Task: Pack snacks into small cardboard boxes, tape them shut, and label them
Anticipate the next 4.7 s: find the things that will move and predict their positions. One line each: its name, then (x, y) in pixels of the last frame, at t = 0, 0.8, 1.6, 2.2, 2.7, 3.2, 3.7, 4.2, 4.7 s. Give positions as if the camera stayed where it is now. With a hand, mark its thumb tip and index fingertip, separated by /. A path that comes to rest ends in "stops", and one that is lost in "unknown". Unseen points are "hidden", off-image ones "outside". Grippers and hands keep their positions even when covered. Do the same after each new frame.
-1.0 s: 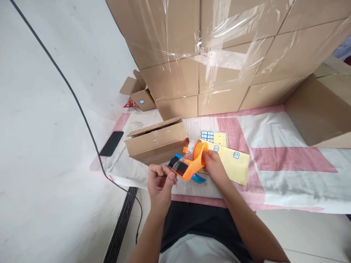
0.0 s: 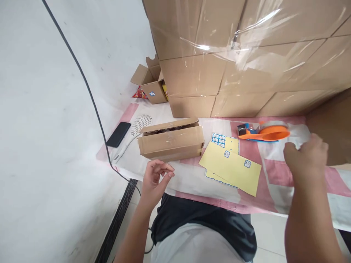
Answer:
plain yellow label backing sheet: (230, 167) (230, 167) (230, 167) (226, 164) (239, 180) (235, 196) (234, 176) (237, 148) (237, 148)
small blue and white label: (227, 154) (227, 154) (227, 154) (227, 154) (227, 154) (229, 178) (213, 174) (198, 170) (210, 154)
strip of clear tape: hidden (171, 150) (159, 137) (169, 135) (169, 135) (169, 135) (169, 135) (169, 135) hidden
left hand: (172, 172)/(162, 165) (160, 167)/(156, 162) (169, 153)/(170, 139) (178, 158)/(177, 146) (239, 179)/(233, 161) (238, 183)/(244, 178) (211, 171)/(219, 166) (202, 170)/(203, 163) (183, 161)/(186, 142)

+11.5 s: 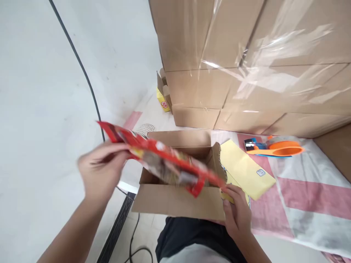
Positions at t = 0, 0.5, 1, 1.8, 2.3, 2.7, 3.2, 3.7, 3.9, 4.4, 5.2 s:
small cardboard box with notched flaps: (180, 175) (180, 175) (180, 175) (174, 172) (176, 171) (181, 167) (181, 165) (183, 164) stops
red snack packet: (162, 159) (185, 159) (190, 183) (178, 190) (178, 190) (178, 190) (178, 190) (178, 190) (178, 190) hidden hidden
left hand: (127, 146)/(128, 141) (150, 153)/(153, 148) (158, 167)/(161, 155) (132, 221)/(149, 172) (151, 192)/(150, 187) (157, 173)/(159, 173) (158, 183)/(144, 161) (157, 190)/(161, 168) (156, 169)/(150, 151) (161, 170)/(164, 164) (180, 177)/(179, 158)
right hand: (226, 200)/(222, 192) (229, 201)/(225, 194) (229, 196)/(226, 193) (200, 189)/(199, 176) (220, 182)/(200, 171) (223, 179)/(206, 165) (214, 179)/(209, 159) (214, 176)/(210, 168) (212, 163)/(220, 139) (216, 162)/(207, 151) (280, 159)/(280, 154)

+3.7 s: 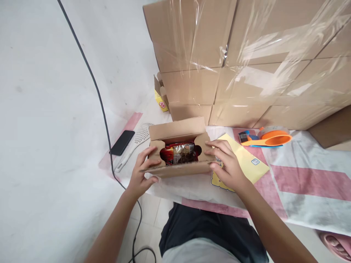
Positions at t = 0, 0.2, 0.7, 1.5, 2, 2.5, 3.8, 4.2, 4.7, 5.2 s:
orange tape dispenser: (266, 138) (266, 138) (266, 138) (266, 138) (262, 138) (258, 157) (263, 174) (267, 174) (266, 174) (265, 177)
small cardboard box with notched flaps: (180, 152) (181, 151) (182, 152) (181, 152) (191, 151) (191, 153) (185, 155) stops
left hand: (157, 175)/(161, 158) (155, 158)/(150, 143) (160, 160)/(163, 154) (177, 166)/(176, 147) (195, 164)/(197, 147) (193, 163)/(191, 146) (247, 182)/(243, 186) (249, 187)/(235, 176) (247, 192)/(236, 185) (249, 193)/(243, 201)
right hand: (207, 161)/(204, 154) (206, 151)/(212, 129) (209, 149)/(201, 141) (270, 146)/(270, 143) (267, 136)/(263, 145) (268, 155)/(263, 165) (263, 181)/(263, 193) (270, 177)/(267, 185) (278, 172)/(272, 182) (284, 168)/(275, 183)

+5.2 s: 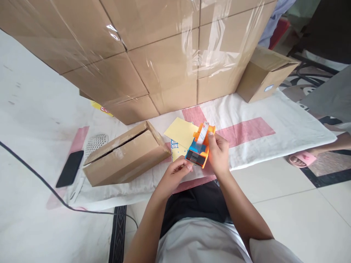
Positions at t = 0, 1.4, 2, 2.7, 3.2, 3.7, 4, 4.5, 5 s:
orange tape dispenser: (201, 145) (214, 105) stops
small cardboard box with notched flaps: (126, 155) (126, 155) (126, 155) (129, 151) (128, 148) (127, 153) stops
plain yellow label backing sheet: (180, 131) (180, 131) (180, 131) (180, 131) (180, 131) (185, 135) (189, 142) (206, 158) (206, 152)
small blue and white label: (201, 135) (201, 135) (201, 135) (201, 135) (201, 135) (201, 135) (201, 135) (207, 152) (190, 142)
strip of clear tape: (189, 163) (174, 165) (109, 159) (112, 151) (120, 147) stops
left hand: (191, 164)/(191, 172) (177, 167)/(179, 175) (115, 180)/(113, 175) (129, 164)/(124, 151) (135, 161)/(129, 145) (167, 167)/(170, 161) (194, 157)/(194, 150) (202, 152)/(208, 153) (189, 146)/(191, 147)
right hand: (209, 131)/(210, 146) (174, 164)/(175, 172) (110, 145)/(114, 150) (124, 140)/(104, 117) (184, 126)/(183, 121) (202, 142)/(203, 135) (198, 147)/(202, 152) (210, 157)/(208, 163) (215, 148)/(217, 158)

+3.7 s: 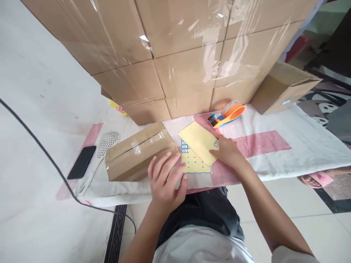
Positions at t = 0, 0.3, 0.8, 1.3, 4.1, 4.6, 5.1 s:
small cardboard box with notched flaps: (141, 153) (141, 153) (141, 153) (141, 153) hidden (154, 138) (153, 143)
plain yellow label backing sheet: (199, 142) (210, 151) (230, 169) (225, 162) (209, 144) stops
small blue and white label: (216, 144) (216, 144) (232, 164) (212, 150) (148, 180) (146, 178) (143, 178)
left hand: (181, 172)/(185, 167) (208, 165)/(209, 158) (218, 162)/(223, 163) (204, 153)/(205, 155) unknown
right hand: (213, 150)/(214, 143) (213, 156)/(215, 161) (226, 167)/(222, 173) (230, 159)/(231, 168) (150, 181)/(148, 182) (147, 176)/(157, 191) (143, 189)/(151, 204)

